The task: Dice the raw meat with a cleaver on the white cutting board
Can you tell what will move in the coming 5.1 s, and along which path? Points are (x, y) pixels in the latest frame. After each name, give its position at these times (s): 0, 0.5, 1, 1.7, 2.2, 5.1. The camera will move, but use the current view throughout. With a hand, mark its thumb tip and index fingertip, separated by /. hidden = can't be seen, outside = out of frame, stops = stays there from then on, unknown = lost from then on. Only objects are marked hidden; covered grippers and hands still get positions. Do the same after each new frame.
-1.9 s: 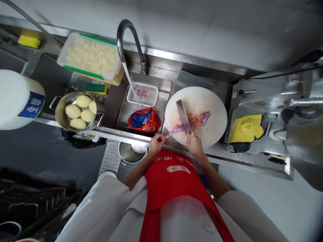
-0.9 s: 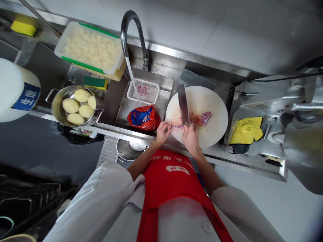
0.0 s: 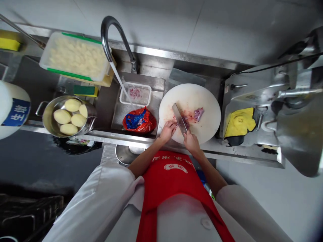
steel cleaver: (180, 120) (187, 112) (186, 114) (198, 138) (206, 139) (198, 129)
left hand: (176, 128)/(178, 126) (172, 127)/(174, 126) (167, 124)/(170, 124) (173, 114)/(175, 112) (181, 116)/(185, 116) unknown
right hand: (184, 134)/(186, 131) (189, 128)/(190, 128) (193, 127)/(194, 126) (203, 152)/(203, 152) (208, 152)/(208, 153) (202, 143)/(201, 143)

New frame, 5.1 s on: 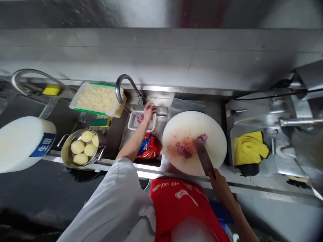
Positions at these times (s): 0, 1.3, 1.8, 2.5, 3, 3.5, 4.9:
steel cleaver: (204, 158) (187, 146) (192, 156) (203, 146) (199, 149) (189, 138) hidden
long strip of raw meat: (184, 152) (184, 152) (182, 147) (188, 151) (186, 149) (186, 149) (188, 146)
right hand: (210, 175)/(210, 174) (194, 161)/(195, 160) (198, 168)/(198, 167) (208, 159)/(208, 159) (204, 165)/(204, 164) (195, 155)/(196, 154) unknown

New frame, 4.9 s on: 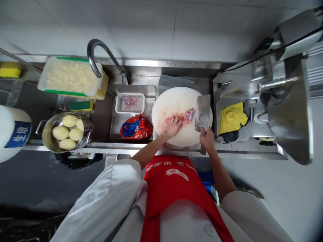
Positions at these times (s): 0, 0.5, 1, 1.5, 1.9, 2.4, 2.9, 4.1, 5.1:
steel cleaver: hidden hidden hidden (203, 123) (182, 123) (190, 123) (194, 108) (188, 115) (190, 121)
long strip of raw meat: (177, 121) (140, 106) hidden hidden hidden hidden hidden hidden hidden
chunk of raw meat: (190, 115) (190, 115) (190, 115) (181, 122) (176, 127) (179, 129) stops
left hand: (183, 126)/(181, 122) (143, 104)/(144, 105) (191, 114)/(192, 111) (178, 125)/(180, 125) (176, 133)/(176, 133) (174, 138)/(176, 136) (172, 140)/(174, 138) (173, 134)/(174, 134) (174, 135)/(177, 134)

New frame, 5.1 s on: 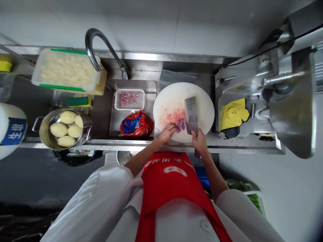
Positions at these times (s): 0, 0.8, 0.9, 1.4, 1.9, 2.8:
steel cleaver: (192, 118) (208, 126) (206, 125) (205, 120) (192, 116) (199, 106)
chunk of raw meat: (180, 126) (192, 122) (193, 125) stops
left hand: (176, 131)/(179, 131) (191, 125)/(188, 121) (195, 127)/(189, 120) (181, 119)/(182, 117) (191, 129)/(191, 120) (186, 124)/(182, 114)
right hand: (192, 131)/(192, 131) (207, 138)/(206, 139) (206, 137)/(205, 138) (207, 133)/(206, 134) (195, 130)/(195, 131) (200, 115)/(200, 117)

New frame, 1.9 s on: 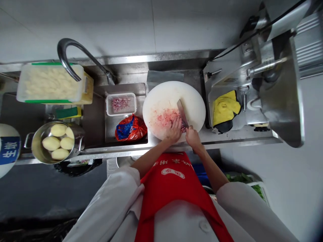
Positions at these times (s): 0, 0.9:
steel cleaver: (183, 115) (188, 105)
left hand: (183, 129)/(182, 119) (176, 125)/(172, 114)
right hand: (187, 130)/(188, 130) (190, 114)/(191, 115)

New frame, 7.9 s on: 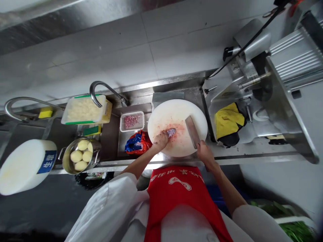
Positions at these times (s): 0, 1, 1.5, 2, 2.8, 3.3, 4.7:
steel cleaver: (193, 133) (169, 127) (163, 122) (163, 123) (165, 126) (165, 128) (167, 116)
whole skinned frog: (169, 133) (166, 138) (167, 137) (164, 136) (163, 144) (160, 146) (160, 138)
left hand: (169, 135)/(166, 132) (168, 136)/(169, 136) (167, 137)/(169, 133) (170, 141)/(169, 138) (162, 147)/(160, 140) (155, 150)/(154, 149) (153, 146)/(151, 145)
right hand: (196, 144)/(197, 145) (174, 138)/(176, 136) (171, 133)/(172, 132) (171, 135)/(172, 134) (169, 138)/(171, 136) (169, 139)/(171, 137) (172, 132)/(176, 131)

